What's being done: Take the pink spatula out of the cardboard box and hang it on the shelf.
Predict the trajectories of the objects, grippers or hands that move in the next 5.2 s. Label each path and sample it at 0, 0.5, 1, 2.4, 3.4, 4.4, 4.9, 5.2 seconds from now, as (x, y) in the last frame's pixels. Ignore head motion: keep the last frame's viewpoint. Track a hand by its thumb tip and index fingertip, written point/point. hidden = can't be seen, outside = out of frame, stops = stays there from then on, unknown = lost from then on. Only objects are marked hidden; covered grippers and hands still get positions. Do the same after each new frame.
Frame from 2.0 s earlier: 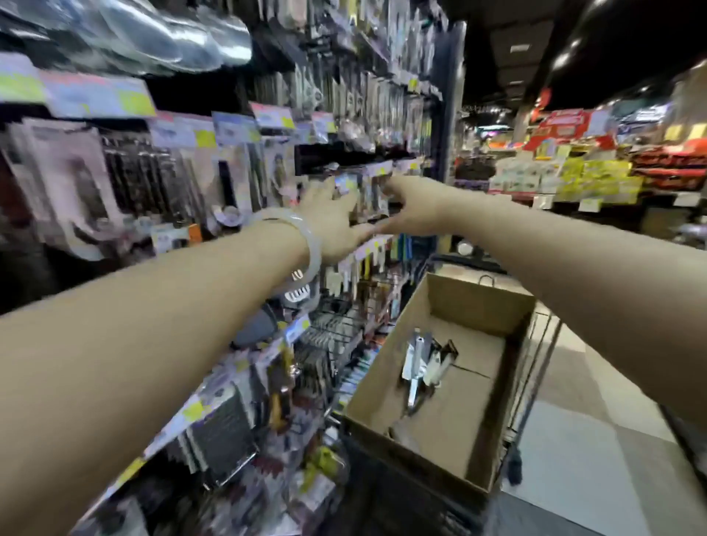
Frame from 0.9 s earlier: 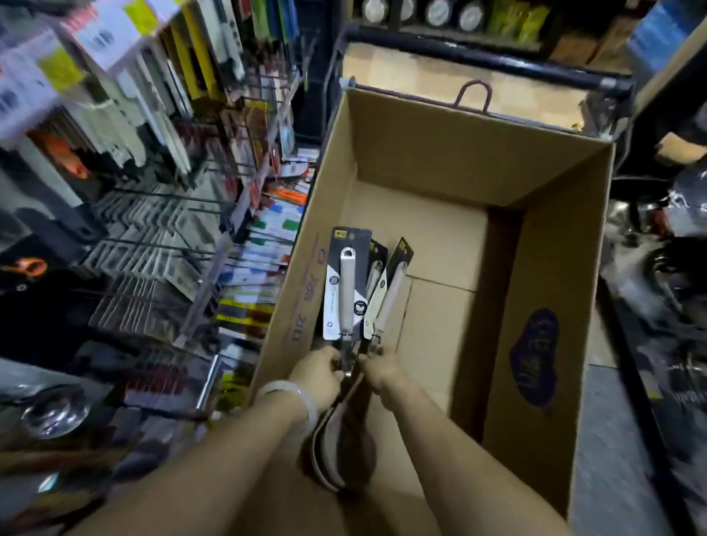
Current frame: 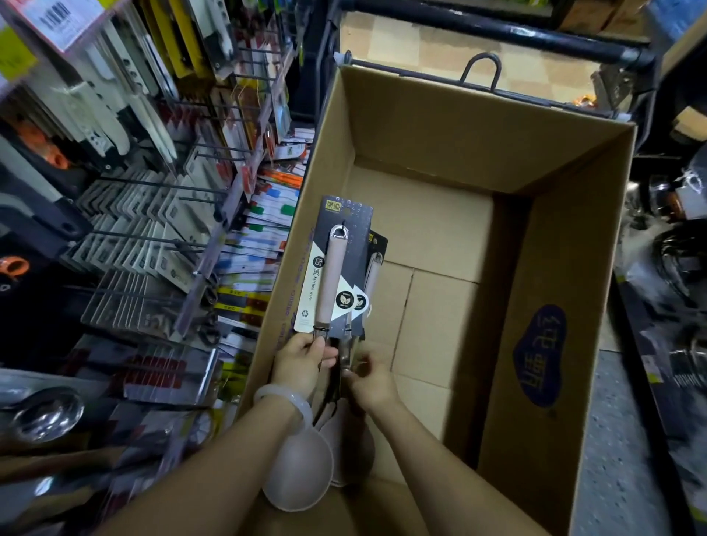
pink ladle-shaped spatula with card: (349, 359) (364, 348) (451, 304) hidden hidden hidden hidden hidden
left hand: (319, 339)/(328, 345) (321, 338)/(330, 344) (330, 339)/(343, 353) unknown
right hand: (346, 370)/(347, 362) (363, 371)/(359, 365) (440, 329)/(436, 295) unknown

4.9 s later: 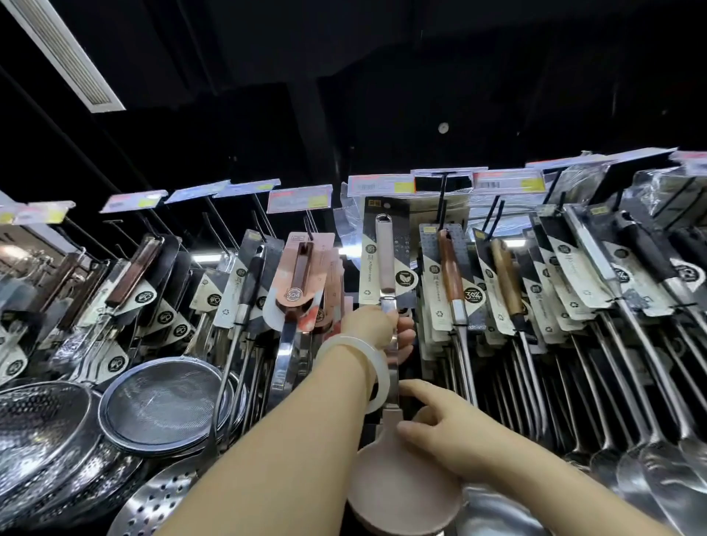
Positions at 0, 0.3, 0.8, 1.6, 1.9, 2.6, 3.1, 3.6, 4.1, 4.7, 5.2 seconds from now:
pink ladle-shaped spatula with card: (391, 361) (383, 373) (383, 378) (389, 386) (388, 385) (386, 368) stops
left hand: (397, 317)/(402, 319) (391, 329)/(396, 331) (402, 440)/(368, 352) (408, 498)/(383, 387) (407, 498)/(380, 393) (632, 444)/(534, 326) unknown
right hand: (391, 421)/(374, 382) (380, 437)/(375, 403) (390, 419)/(374, 297) (386, 422)/(373, 318) (384, 421)/(372, 318) (581, 403)/(559, 304) unknown

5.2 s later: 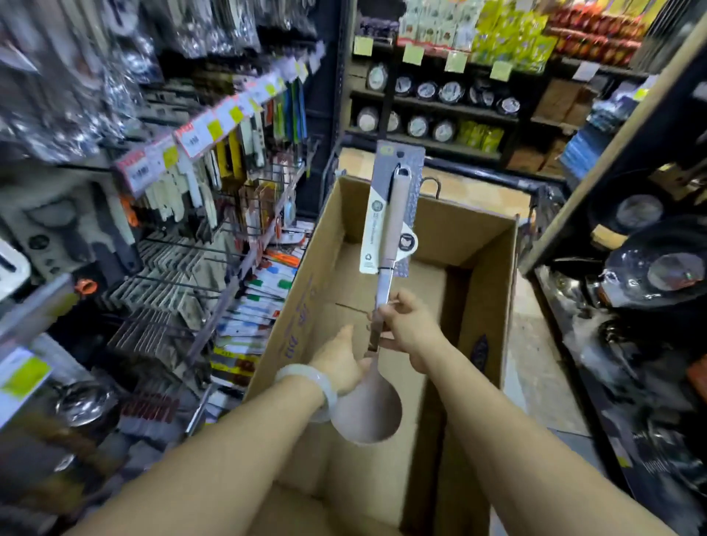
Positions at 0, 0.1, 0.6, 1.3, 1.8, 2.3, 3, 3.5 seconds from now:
pink ladle-shaped spatula with card: (381, 298) (392, 279) hidden hidden hidden hidden hidden hidden
right hand: (381, 306)/(380, 307) (392, 289)/(390, 293) unknown

